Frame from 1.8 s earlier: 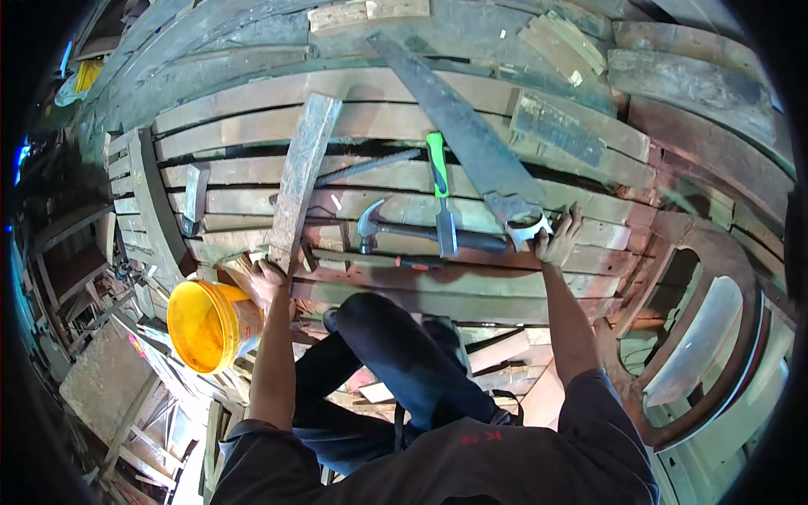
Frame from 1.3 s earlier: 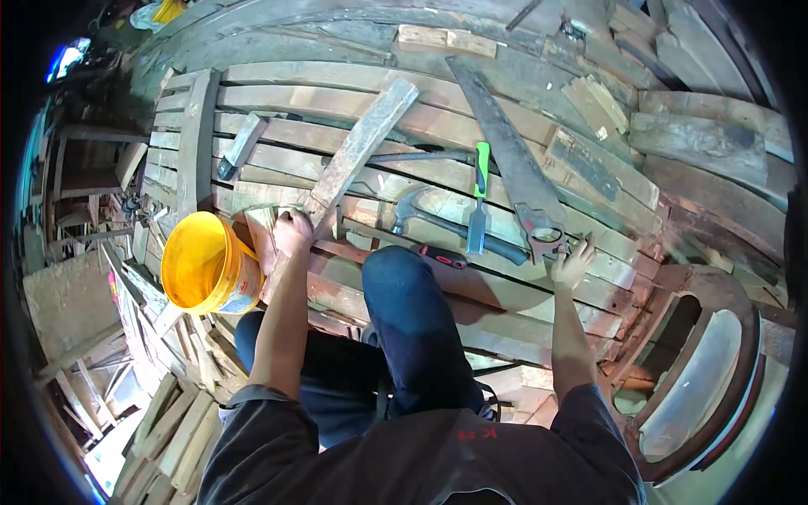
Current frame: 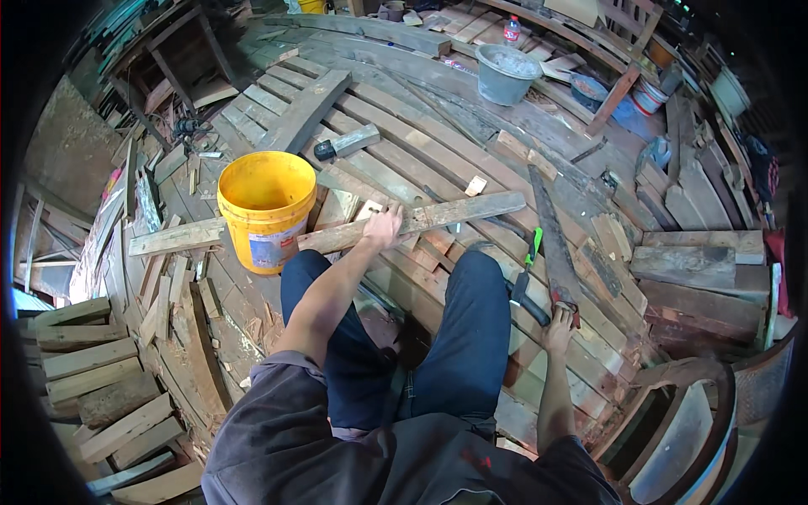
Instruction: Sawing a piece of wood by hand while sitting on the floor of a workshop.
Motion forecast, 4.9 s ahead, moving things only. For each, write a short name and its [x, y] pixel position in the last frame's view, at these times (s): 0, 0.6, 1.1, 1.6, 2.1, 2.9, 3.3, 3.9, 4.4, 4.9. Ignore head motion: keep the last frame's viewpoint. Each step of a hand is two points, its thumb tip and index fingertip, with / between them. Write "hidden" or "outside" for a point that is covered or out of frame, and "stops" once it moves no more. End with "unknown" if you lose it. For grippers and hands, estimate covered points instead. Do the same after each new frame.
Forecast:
long weathered wooden plank: [417, 221] [422, 226] [422, 226] [422, 226] [422, 226] [422, 226] [422, 225] [424, 225] [434, 221] [432, 221]
yellow plastic bucket: [268, 210] [268, 210] [253, 211] [169, 225] [204, 310] [220, 324] stops
left hand: [410, 236]/[398, 203] [392, 199]/[377, 168] [271, 240]/[249, 230] [189, 234]/[181, 234] [227, 312]/[214, 309] [265, 288]/[244, 278] [388, 244]/[385, 206] [405, 237]/[396, 207] stops
right hand: [548, 330]/[561, 306] [550, 328]/[563, 305] [546, 323]/[563, 304] [554, 322]/[565, 302] [549, 319]/[566, 302] [548, 321]/[562, 304] [550, 324]/[561, 303] [519, 320]/[525, 307] [498, 311]/[499, 301] [528, 354]/[535, 342]

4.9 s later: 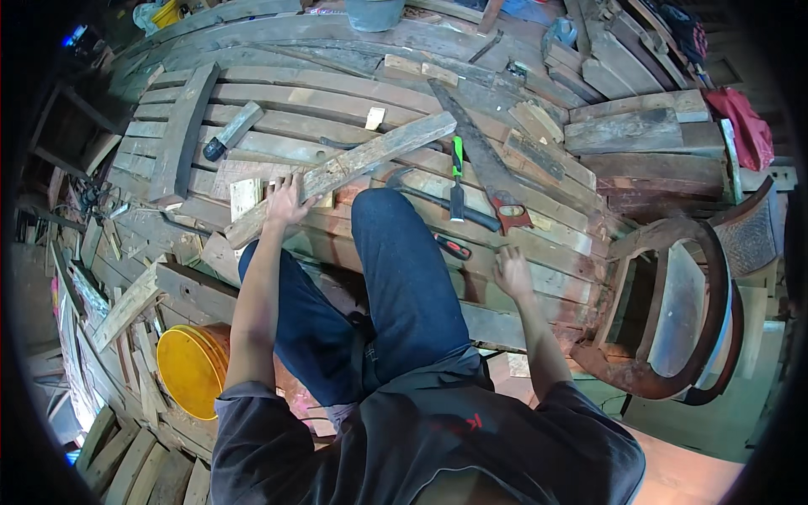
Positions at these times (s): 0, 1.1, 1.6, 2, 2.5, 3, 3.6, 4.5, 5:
long weathered wooden plank: [343, 170] [330, 178] [334, 189] [355, 198] [373, 186] [381, 170] [377, 175] [384, 183] [387, 194]
metal file with red and black handle: [441, 240] [535, 289] [542, 294] stops
rough pale wood block: [246, 199] [246, 199] [246, 199] [246, 199] [246, 199] [255, 208] [250, 233] [241, 234] [241, 234]
left hand: [319, 197]/[298, 173] [321, 199]/[297, 175] [315, 222]/[294, 191] [322, 233]/[304, 197] [309, 203]/[286, 170] [254, 212]/[247, 195] [272, 209]/[269, 177] [218, 207]/[197, 216] [187, 199]/[151, 201]
right hand: [494, 265]/[496, 251] [544, 295]/[556, 287] [390, 192]/[383, 196] [399, 174]/[389, 173] [413, 168]/[408, 166] [453, 169]/[434, 166] [448, 168]/[434, 167] [450, 163]/[436, 162] [456, 166]/[442, 165]

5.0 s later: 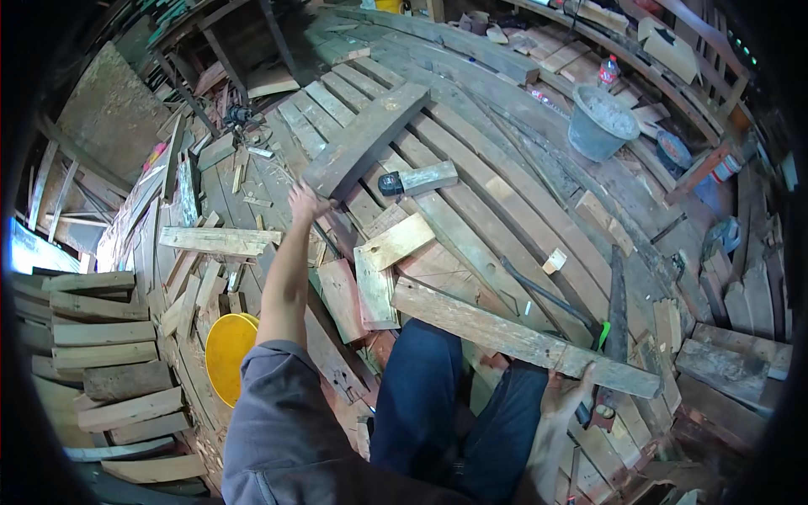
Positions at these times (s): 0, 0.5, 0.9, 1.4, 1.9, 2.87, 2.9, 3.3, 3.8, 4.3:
thick dark wooden beam: [366, 139] [371, 141] [342, 125] [382, 140] [385, 140] [380, 156] [379, 160] [369, 202] [359, 235] [340, 272]
left hand: [333, 204]/[296, 178] [326, 197]/[298, 173] [308, 200]/[292, 163] [359, 209]/[324, 175] [371, 208]/[338, 172] [368, 227]/[332, 190] [367, 232]/[332, 194] [369, 281]/[326, 239] [368, 320]/[321, 278] [348, 366]/[303, 318]

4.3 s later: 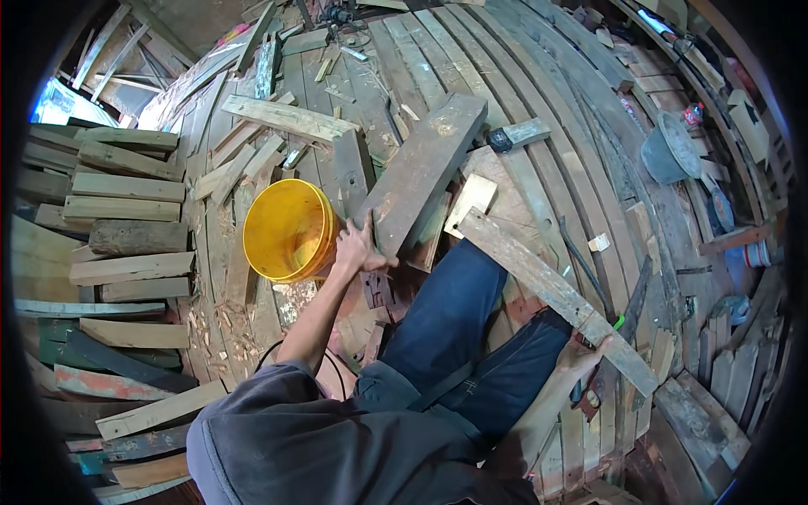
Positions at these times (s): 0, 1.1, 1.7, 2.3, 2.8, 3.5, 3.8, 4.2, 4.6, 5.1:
long weathered wooden plank: [559, 297] [562, 296] [560, 292] [562, 293] [556, 303] [556, 317] [564, 363] [586, 410] [591, 413] [602, 398]
thick dark wooden beam: [422, 174] [406, 183] [410, 183] [407, 193] [406, 185] [401, 183] [402, 184] [398, 198] [404, 193] [425, 193]
left hand: [392, 266]/[366, 206] [412, 243]/[365, 198] [413, 253]/[372, 202] [409, 263]/[371, 213] [392, 213]/[364, 195] [399, 172]/[380, 170] [401, 174]/[378, 177] [408, 187]/[375, 184] [409, 191]/[371, 187] [436, 206]/[402, 188]
right hand: [614, 337]/[606, 323] [615, 335]/[606, 321] [617, 336]/[607, 319] [613, 339]/[604, 321] [615, 346]/[607, 329] [619, 361]/[610, 339] [622, 395]/[616, 371] [630, 448]/[626, 429] [633, 454]/[632, 432] [651, 436]/[650, 416]

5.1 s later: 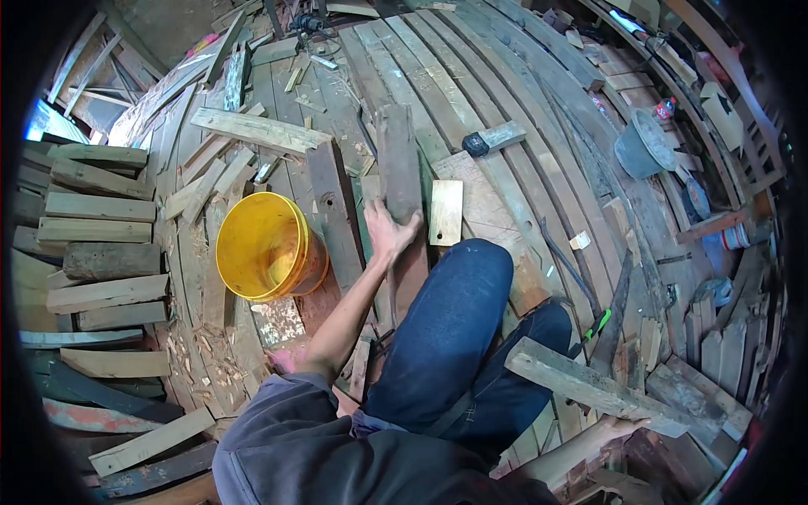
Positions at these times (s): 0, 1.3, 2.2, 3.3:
long weathered wooden plank: [596, 390] [591, 370] [485, 265] [447, 273]
thick dark wooden beam: [403, 202] [384, 206] stops
left hand: [416, 215]/[380, 198] [356, 201]/[355, 198] [439, 294]/[448, 245] [349, 254]/[336, 253]
right hand: [651, 420]/[646, 402] [655, 395]/[649, 376] [541, 261]/[527, 256] [472, 268]/[456, 274]

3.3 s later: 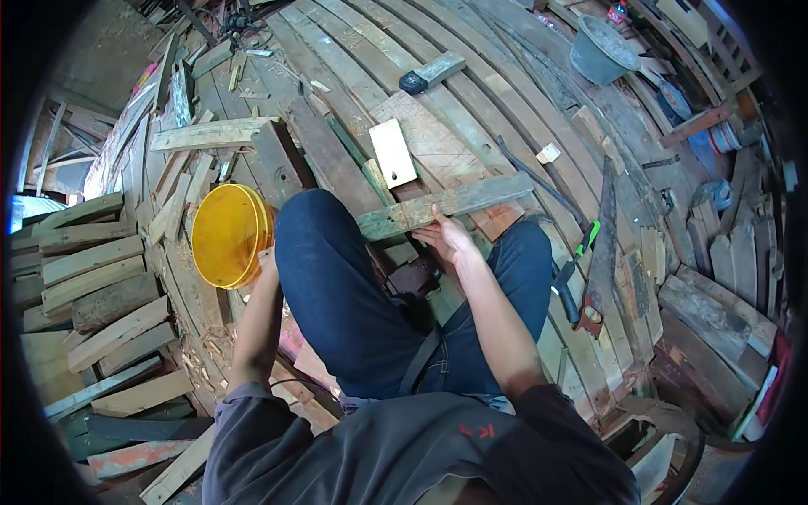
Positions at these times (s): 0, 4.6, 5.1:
hand saw with red handle: [602, 252] [492, 290] [490, 292]
right hand: [436, 203]/[423, 214] [564, 383]/[570, 377] [559, 389]/[558, 381]

